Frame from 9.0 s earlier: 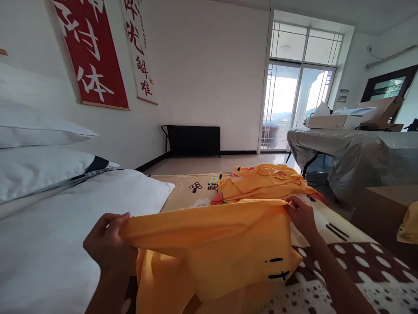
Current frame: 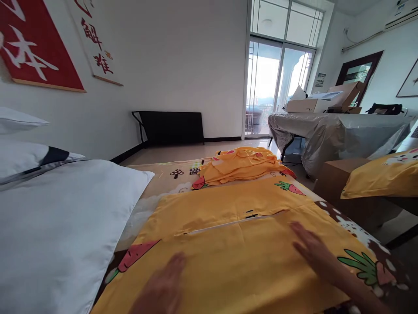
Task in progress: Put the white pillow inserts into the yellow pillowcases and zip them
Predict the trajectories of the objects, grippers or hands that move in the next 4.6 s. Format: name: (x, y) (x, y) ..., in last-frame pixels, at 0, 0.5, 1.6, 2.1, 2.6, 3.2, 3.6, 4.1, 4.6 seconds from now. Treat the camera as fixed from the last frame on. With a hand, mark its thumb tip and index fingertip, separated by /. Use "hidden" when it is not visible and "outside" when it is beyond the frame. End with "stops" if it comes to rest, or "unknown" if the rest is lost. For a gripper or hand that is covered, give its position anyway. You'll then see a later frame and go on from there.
right hand: (297, 245)/(291, 229) (250, 223)/(243, 225) (237, 211)/(234, 213) (274, 211)/(269, 205) (237, 200)/(232, 195) (276, 185)/(276, 181) (232, 195)/(227, 190) (247, 192)/(245, 188) (281, 187)/(282, 183)

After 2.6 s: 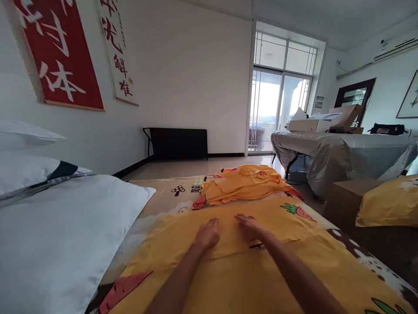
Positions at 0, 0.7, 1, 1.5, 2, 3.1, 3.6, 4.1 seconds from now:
left hand: (215, 231)/(219, 222) (164, 230)/(165, 222) (221, 218)/(221, 210) (216, 222)/(214, 215) unknown
right hand: (242, 225)/(236, 218) (283, 208)/(283, 203) (236, 218)/(230, 212) (252, 215)/(250, 210) (289, 210)/(290, 205) (296, 225)/(296, 217) (238, 221)/(234, 215) (239, 218)/(238, 213)

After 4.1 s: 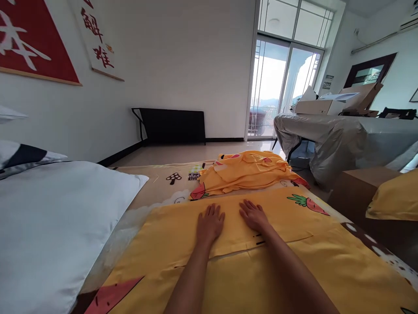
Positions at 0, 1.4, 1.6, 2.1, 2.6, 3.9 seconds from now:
left hand: (222, 213)/(219, 207) (191, 213)/(191, 205) (231, 218)/(231, 210) (136, 250)/(145, 236) (177, 313)/(188, 278) unknown
right hand: (242, 210)/(241, 203) (270, 202)/(267, 196) (240, 218)/(237, 209) (324, 220)/(319, 213) (299, 274)/(286, 249) (350, 313)/(333, 279)

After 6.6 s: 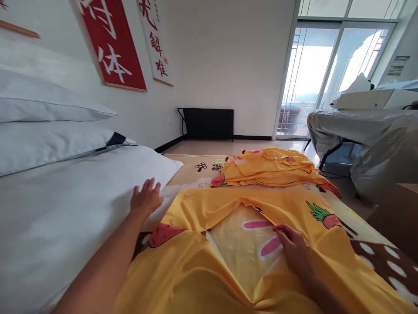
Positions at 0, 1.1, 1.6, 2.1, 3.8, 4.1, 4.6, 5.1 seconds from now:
yellow carrot-print pillowcase: (245, 253) (209, 277) stops
white pillow insert: (78, 214) hidden (290, 86) (265, 211) (275, 200) (273, 189) (301, 174) (293, 263)
left hand: (164, 197)/(163, 186) (102, 204)/(105, 232) unknown
right hand: (277, 230)/(274, 233) (206, 141)/(200, 140) (322, 149)/(322, 149) (314, 206)/(316, 212) (228, 237)/(215, 222) (229, 213)/(233, 216) (238, 185)/(241, 190) (235, 210)/(238, 213)

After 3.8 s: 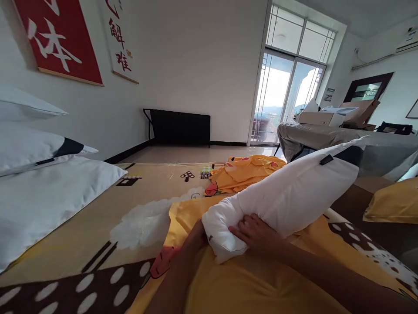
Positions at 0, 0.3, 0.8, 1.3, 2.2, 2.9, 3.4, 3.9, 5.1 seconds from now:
yellow carrot-print pillowcase: (251, 272) (251, 272) (251, 272) (251, 272) (251, 272) (251, 272) (251, 272) (250, 260) (248, 261)
white pillow insert: (284, 199) (281, 190) (320, 174) (321, 236) (322, 226) (312, 211) (338, 216) (335, 202) (303, 210)
left hand: (217, 212)/(217, 221) (221, 213)/(216, 219) (239, 224)/(238, 227) (244, 216)/(243, 212) (229, 215)/(226, 212) (227, 200)/(218, 194) (257, 220)/(251, 216) (272, 267)/(268, 260) (222, 235)/(229, 231)
right hand: (244, 241)/(231, 229) (240, 218)/(243, 221) (260, 189)/(262, 193) (249, 213)/(255, 215) (244, 229)/(239, 205) (242, 205)/(253, 211) (282, 200)/(294, 202) (275, 188)/(286, 187) (256, 221)/(266, 220)

